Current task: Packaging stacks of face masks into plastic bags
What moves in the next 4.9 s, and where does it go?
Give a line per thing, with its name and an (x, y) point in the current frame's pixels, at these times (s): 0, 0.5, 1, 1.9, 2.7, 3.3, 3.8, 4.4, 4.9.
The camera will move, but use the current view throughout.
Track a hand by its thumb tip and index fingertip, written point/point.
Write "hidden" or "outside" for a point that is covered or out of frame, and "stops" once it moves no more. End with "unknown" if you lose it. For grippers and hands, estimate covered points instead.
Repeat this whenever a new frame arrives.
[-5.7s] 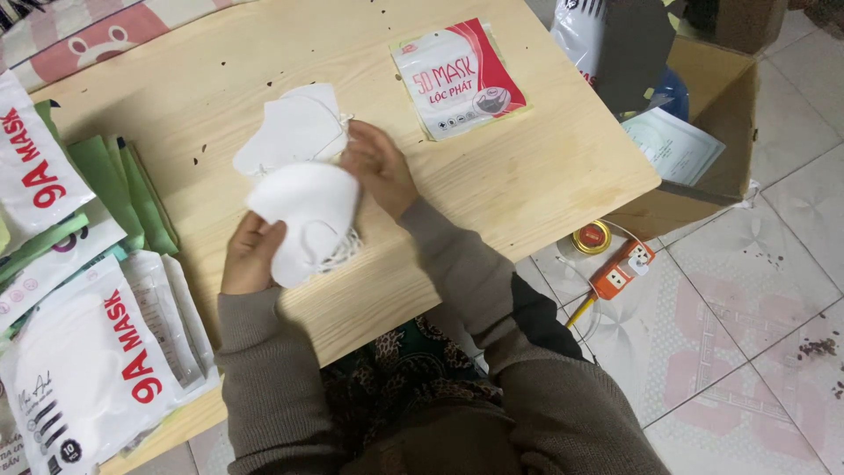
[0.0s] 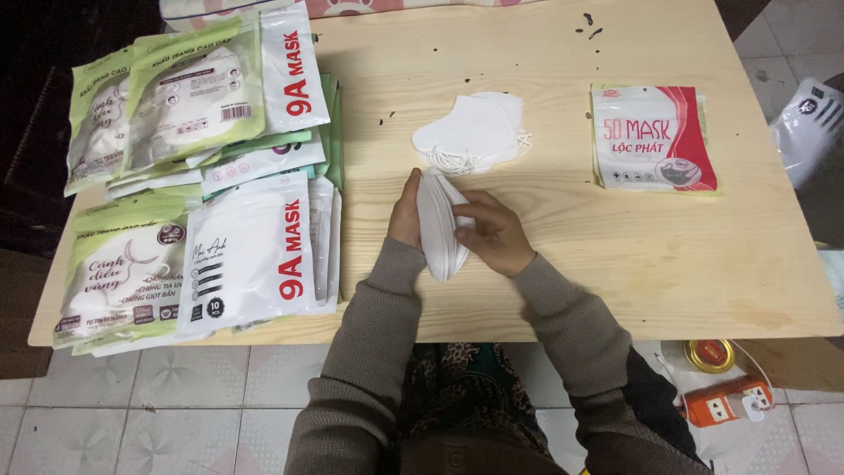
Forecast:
thick stack of white face masks: (442, 224) (441, 224) (441, 224) (442, 224) (443, 224) (444, 223) (448, 221) (445, 171) (453, 165)
left hand: (420, 171)/(438, 175) (419, 173)/(438, 176) (418, 173)/(437, 177) (416, 172)/(436, 173) (415, 173)/(432, 173) (417, 173)/(433, 173) (423, 164)/(415, 175) (435, 197)/(434, 209) (448, 200)/(439, 171)
right hand: (455, 229)/(448, 208) (461, 220)/(450, 197) (455, 230)/(448, 201) (451, 233)/(446, 203) (454, 230)/(449, 200) (449, 234)/(448, 199) (454, 232)/(463, 175) (483, 190)/(496, 163) (476, 201)/(489, 168)

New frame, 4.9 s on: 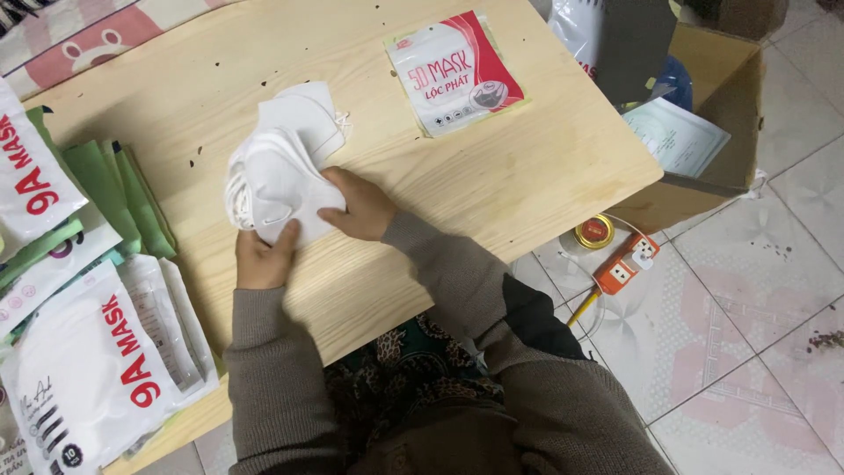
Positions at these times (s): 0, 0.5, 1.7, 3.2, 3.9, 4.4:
thick stack of white face masks: (280, 187) (283, 184) (203, 203) (473, 237) (452, 224) (446, 268)
red and white 5D mask bag: (454, 73) (454, 73) (418, 114) (296, 263) (293, 263) (264, 272)
left hand: (295, 223)/(272, 198) (302, 218)/(276, 193) (251, 231)/(234, 223) (293, 329)/(296, 305) (379, 253)/(343, 211) (318, 273)/(320, 256)
right hand: (321, 213)/(318, 174) (318, 206)/(320, 186) (399, 149)/(395, 156) (491, 235)/(489, 210) (470, 230)/(473, 200) (465, 264)/(458, 244)

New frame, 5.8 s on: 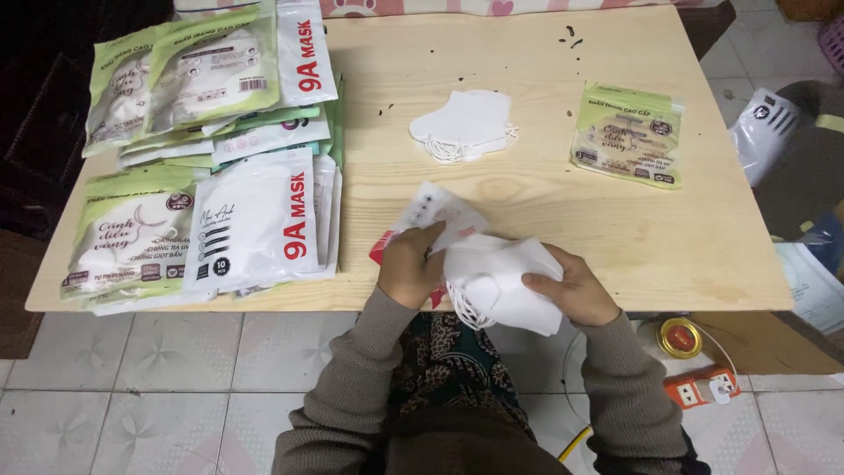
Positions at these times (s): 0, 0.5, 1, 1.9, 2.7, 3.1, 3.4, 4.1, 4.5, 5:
thick stack of white face masks: (504, 282) (487, 274) (442, 239) (436, 218) (424, 237) (418, 243) (422, 251) hidden hidden hidden
red and white 5D mask bag: (429, 231) (431, 237) (423, 234) (431, 216) (419, 233) (415, 241) (419, 250) (470, 290) (472, 289) (463, 288)
left hand: (445, 253)/(447, 226) (475, 266)/(477, 231) (474, 280)/(478, 241) (467, 280)/(482, 240) (471, 267)/(469, 239) (485, 276)/(484, 252) (512, 287)/(511, 272) (482, 289)/(480, 262) (463, 309)/(455, 259) (461, 316)/(474, 292)
right hand: (521, 281)/(518, 252) (483, 274)/(492, 248) (474, 283)/(475, 278) (480, 265)/(484, 260) (471, 274)/(467, 257) (465, 274)/(469, 268) (479, 266)/(474, 263) (456, 277)/(453, 253) (511, 304)/(518, 267) (504, 284)/(498, 254)

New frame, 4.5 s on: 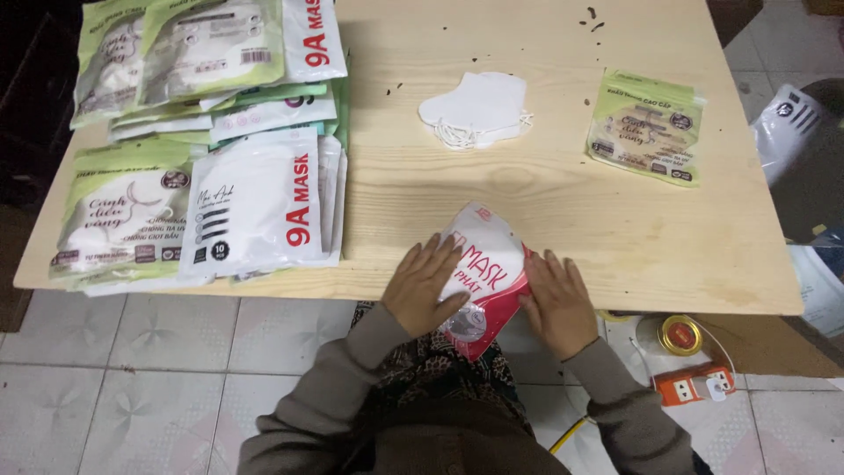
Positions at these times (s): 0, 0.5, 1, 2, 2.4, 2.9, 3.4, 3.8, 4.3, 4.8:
red and white 5D mask bag: (477, 280) (469, 278) (157, 220) (112, 211) stops
small stack of white face masks: (473, 110) (473, 110) (473, 110) (473, 110) (473, 110) (464, 121) (460, 158) (459, 157) (457, 155) (441, 177)
left hand: (468, 300)/(461, 248) (465, 307)/(480, 283) (149, 290)/(139, 268) (216, 299)/(220, 248) (434, 169)/(440, 156) (402, 153)/(404, 142) (399, 155)/(404, 146) (405, 155)/(410, 146) (404, 154)/(409, 146) (414, 159)/(423, 152)
right hand: (516, 295)/(525, 258) (512, 277)/(508, 246) (581, 249)/(576, 238) (519, 216)/(511, 202) (490, 113)/(509, 89) (501, 126)/(511, 108) (513, 163)/(514, 144) (507, 157)/(512, 138) (508, 143)/(509, 136) (474, 160)/(471, 139)

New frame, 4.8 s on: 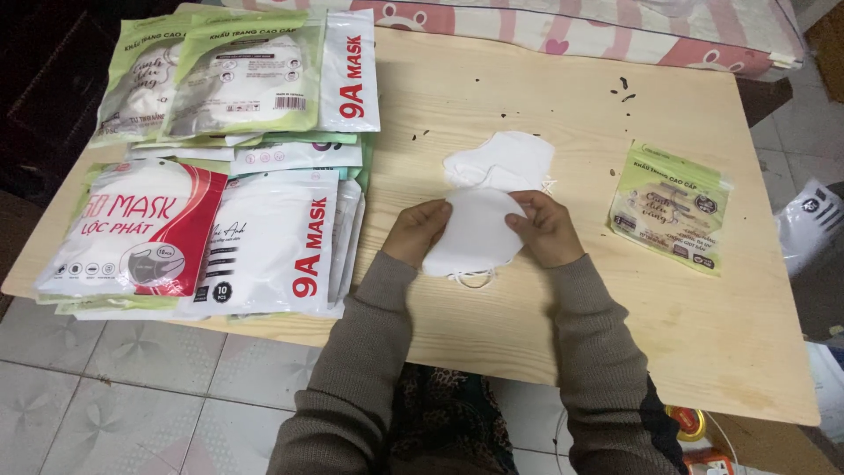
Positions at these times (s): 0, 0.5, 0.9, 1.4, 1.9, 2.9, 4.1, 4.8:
small stack of white face masks: (475, 235) (470, 243) (477, 251) (471, 241) (464, 240) (470, 254) (465, 253) (465, 247)
single white face mask: hidden hidden (499, 187) (515, 196) (534, 182) hidden hidden hidden
single white face mask: hidden hidden hidden hidden hidden (501, 195) (565, 189) (469, 246)
left hand: (446, 208)/(456, 201) (451, 217)/(463, 217) (452, 219)/(465, 217) (448, 211)/(458, 210) (444, 212)/(453, 211) (458, 222)/(468, 221) (455, 218)/(465, 218) (447, 217)/(456, 217)
right hand: (507, 218)/(507, 196) (500, 213)/(495, 204) (497, 219)/(497, 209) (525, 205)/(545, 182) (577, 185)/(582, 183) (517, 208)/(545, 180) (600, 184)/(608, 182) (495, 221)/(495, 216)

